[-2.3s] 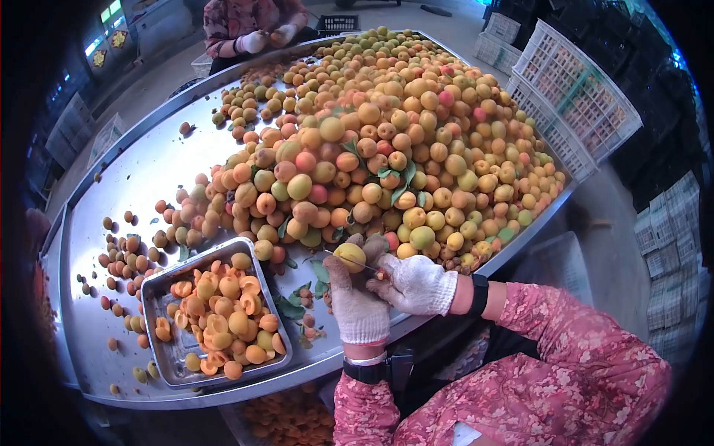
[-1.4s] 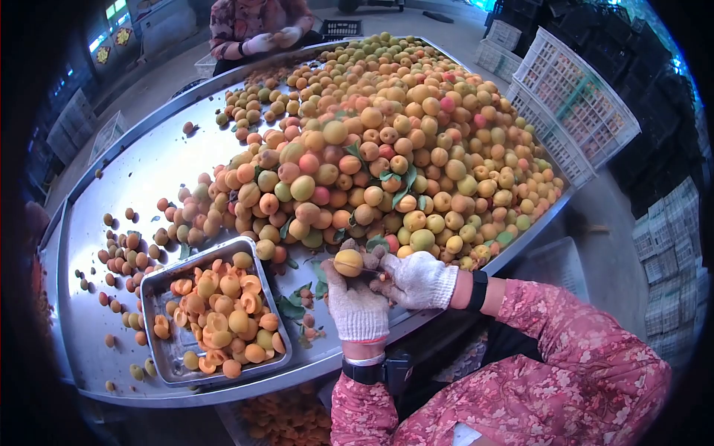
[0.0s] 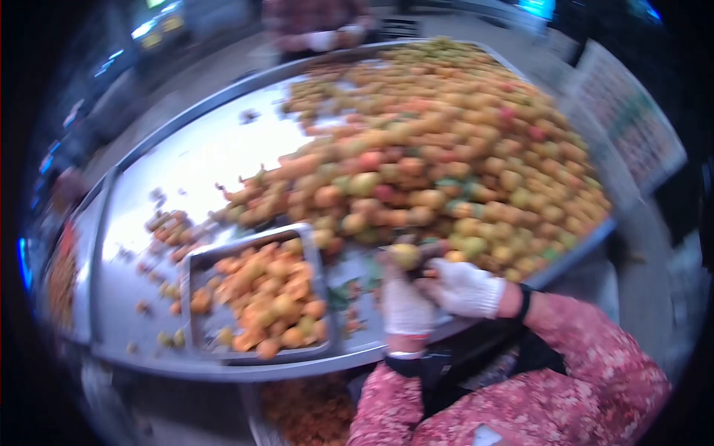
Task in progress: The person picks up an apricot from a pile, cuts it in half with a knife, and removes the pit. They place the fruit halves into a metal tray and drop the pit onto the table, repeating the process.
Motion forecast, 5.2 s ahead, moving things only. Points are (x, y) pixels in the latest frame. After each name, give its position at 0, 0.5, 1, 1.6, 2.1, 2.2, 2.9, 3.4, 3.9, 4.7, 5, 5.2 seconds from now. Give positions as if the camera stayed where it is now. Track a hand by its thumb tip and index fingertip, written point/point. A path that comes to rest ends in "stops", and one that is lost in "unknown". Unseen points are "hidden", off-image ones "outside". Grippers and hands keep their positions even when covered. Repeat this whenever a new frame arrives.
curved paring knife with red handle: (422, 268) hidden hidden hidden hidden hidden (429, 259) (425, 266) (435, 255) (445, 243) (439, 238) (446, 233)
yellow-green apricot: (404, 256) (401, 254) hidden hidden (425, 248) (425, 248) (425, 251) (419, 260) (429, 248) (420, 262) (426, 250) (429, 251)
left hand: (381, 255)/(416, 240) (397, 253)/(400, 235) (403, 251)/(408, 237) (414, 258)/(416, 235) (422, 251)/(421, 228) (426, 250)/(423, 229) (433, 255)/(427, 241) (424, 257)/(424, 246) (431, 261)/(427, 237) (405, 253)/(407, 232) (424, 250)/(423, 229) (426, 252)/(420, 230)
right hand: (422, 285)/(429, 278) (432, 279)/(435, 284) (431, 282)/(429, 284) (438, 286)/(436, 275) (445, 273)/(433, 235) (442, 275)/(428, 239) (439, 285)/(424, 246) (435, 284)/(421, 246) (442, 278)/(427, 236) (443, 270)/(444, 261) (440, 266)/(436, 251) (440, 259)/(436, 250)

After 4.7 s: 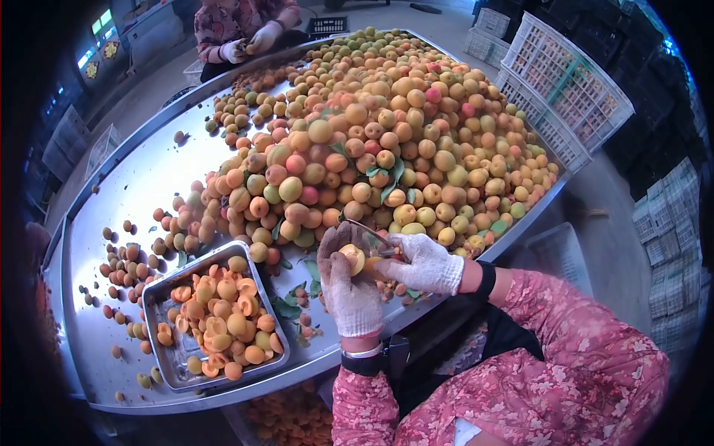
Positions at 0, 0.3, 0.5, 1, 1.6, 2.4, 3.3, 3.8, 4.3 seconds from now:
curved paring knife with red handle: (377, 236) (368, 233) (374, 227) (384, 211) (432, 159) (441, 165) (449, 166) (440, 182) (437, 183)
yellow-green apricot: (354, 260) (357, 247) (358, 248) (372, 249) (378, 256) (379, 259) (402, 263) (405, 260) (393, 262)
left hand: (334, 254)/(335, 232) (352, 248)/(351, 226) (355, 249)/(348, 228) (365, 251)/(362, 232) (392, 257)/(371, 234) (394, 257)/(378, 238) (420, 264)/(402, 238) (422, 261)/(410, 236) (397, 254)/(394, 240)
right hand: (378, 264)/(380, 255) (373, 261)/(369, 246) (371, 255)/(368, 245) (377, 245)/(381, 245) (403, 180)/(393, 165) (407, 185)/(401, 172) (428, 170)/(425, 181) (427, 181)/(425, 194) (427, 179)/(422, 191)

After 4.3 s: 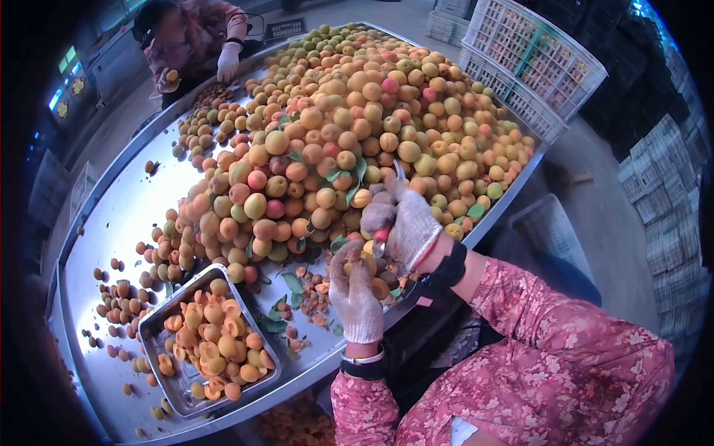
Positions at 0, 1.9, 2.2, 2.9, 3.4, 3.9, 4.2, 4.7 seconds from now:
curved paring knife with red handle: (398, 178) (168, 301) (235, 227) (271, 241) (322, 242) (308, 263) (314, 267) (320, 262)
yellow-green apricot: (364, 266) (241, 340) stops
orange apricot: hidden hidden (238, 236) (283, 263) (313, 269) (312, 276) (318, 278) (320, 275)
left hand: (363, 259)/(360, 244) (294, 285)/(294, 271) (276, 283)/(284, 271) (274, 277)/(282, 255) (282, 275)/(305, 255) (285, 278)/(309, 258) (297, 278)/(317, 263) (299, 278)/(318, 266)
right hand: (387, 175)/(382, 190) (186, 319)/(174, 298) (238, 244)/(231, 225) (288, 283)/(279, 250) (320, 259)/(313, 241) (322, 284)/(313, 258) (329, 288)/(317, 261) (330, 284)/(331, 264)

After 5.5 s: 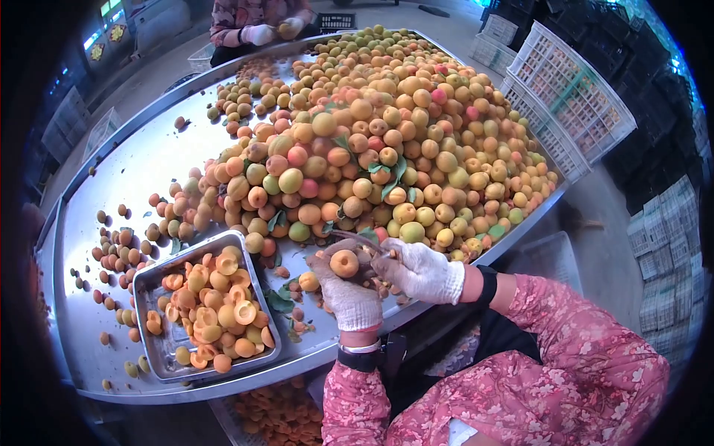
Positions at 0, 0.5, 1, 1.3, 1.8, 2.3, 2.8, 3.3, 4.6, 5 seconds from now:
curved paring knife with red handle: (368, 243) (368, 266) (360, 269) (360, 271) (365, 252) (359, 259) (352, 260) (356, 256) (370, 266) (371, 261)
orange apricot: (344, 263) (341, 262) (334, 265) (336, 265) (346, 246) (339, 252) (333, 255) (334, 252) (347, 259) (362, 254)
left hand: (309, 257)/(340, 245) (300, 263)/(336, 246) (298, 263)/(329, 250) (304, 259)/(333, 246) (347, 245)/(346, 232) (316, 254)/(342, 235) (305, 259)/(333, 237) (318, 253)/(332, 233) (332, 255)/(352, 238) (357, 249)/(368, 229)
right hand: (376, 264)/(376, 266) (376, 289)/(382, 271) (366, 291)/(372, 274) (361, 288)/(367, 266) (373, 272)/(380, 254) (359, 277)/(371, 261) (360, 283)/(361, 260) (362, 279)/(359, 252) (372, 285)/(384, 289) (378, 278)/(377, 249)

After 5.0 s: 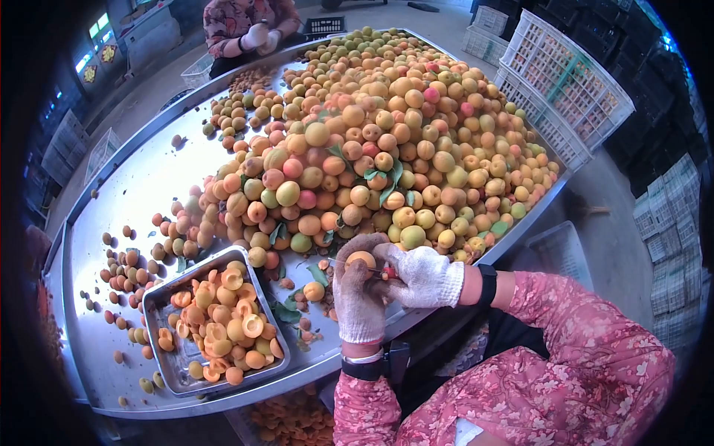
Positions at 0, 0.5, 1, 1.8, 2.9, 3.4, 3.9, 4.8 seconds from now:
curved paring knife with red handle: (370, 270) (374, 263) (375, 261) (372, 244) (368, 245) (382, 232) (414, 176) (413, 176)
orange apricot: (360, 264) (362, 258) (366, 257) (364, 251) (358, 256) (370, 253) (376, 257) (370, 258)
left hand: (354, 261)/(365, 239) (365, 253)/(356, 239) (370, 259)/(361, 238) (354, 268)/(351, 235) (338, 256)/(351, 232) (367, 251)/(363, 235) (381, 257)/(372, 240) (379, 255)/(365, 237)
right hand: (379, 286)/(376, 257) (380, 279)/(374, 249) (380, 278)/(369, 235) (380, 273)/(366, 234) (367, 272)/(363, 253) (384, 261)/(378, 241) (385, 201)/(383, 187) (377, 200)/(375, 173)

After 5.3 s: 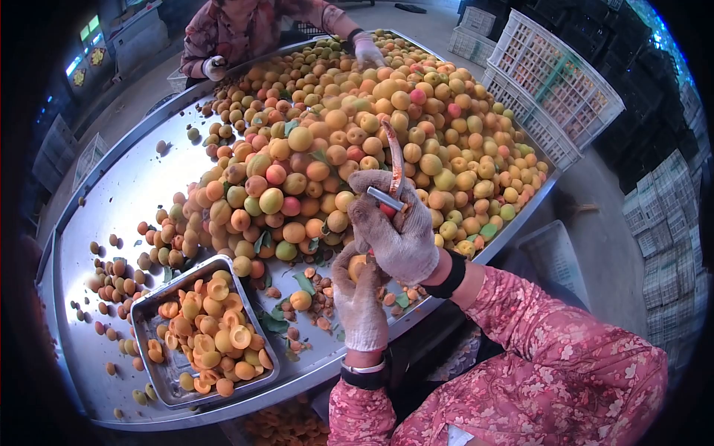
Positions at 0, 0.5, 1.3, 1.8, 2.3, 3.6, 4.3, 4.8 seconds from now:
curved paring knife with red handle: (396, 186) (392, 198) (401, 190) (390, 192) (400, 176) (374, 212) (409, 163) (345, 245)
orange apricot: (359, 268) (357, 271) (359, 269) (352, 271) (352, 269) hidden (376, 277) (350, 271)
left hand: (368, 263)/(356, 247) (366, 264)/(355, 251) (369, 262)/(359, 251) (364, 266)/(351, 252) (360, 265)/(348, 250) (375, 268)/(363, 256) (358, 264)/(370, 255) (324, 267)/(346, 248)
right hand: (357, 209)/(355, 180) (352, 217)/(353, 185) (358, 212)/(361, 186) (348, 213)/(350, 191) (367, 186)/(370, 180) (352, 219)/(353, 208) (387, 170)/(379, 181) (352, 284)/(354, 247)

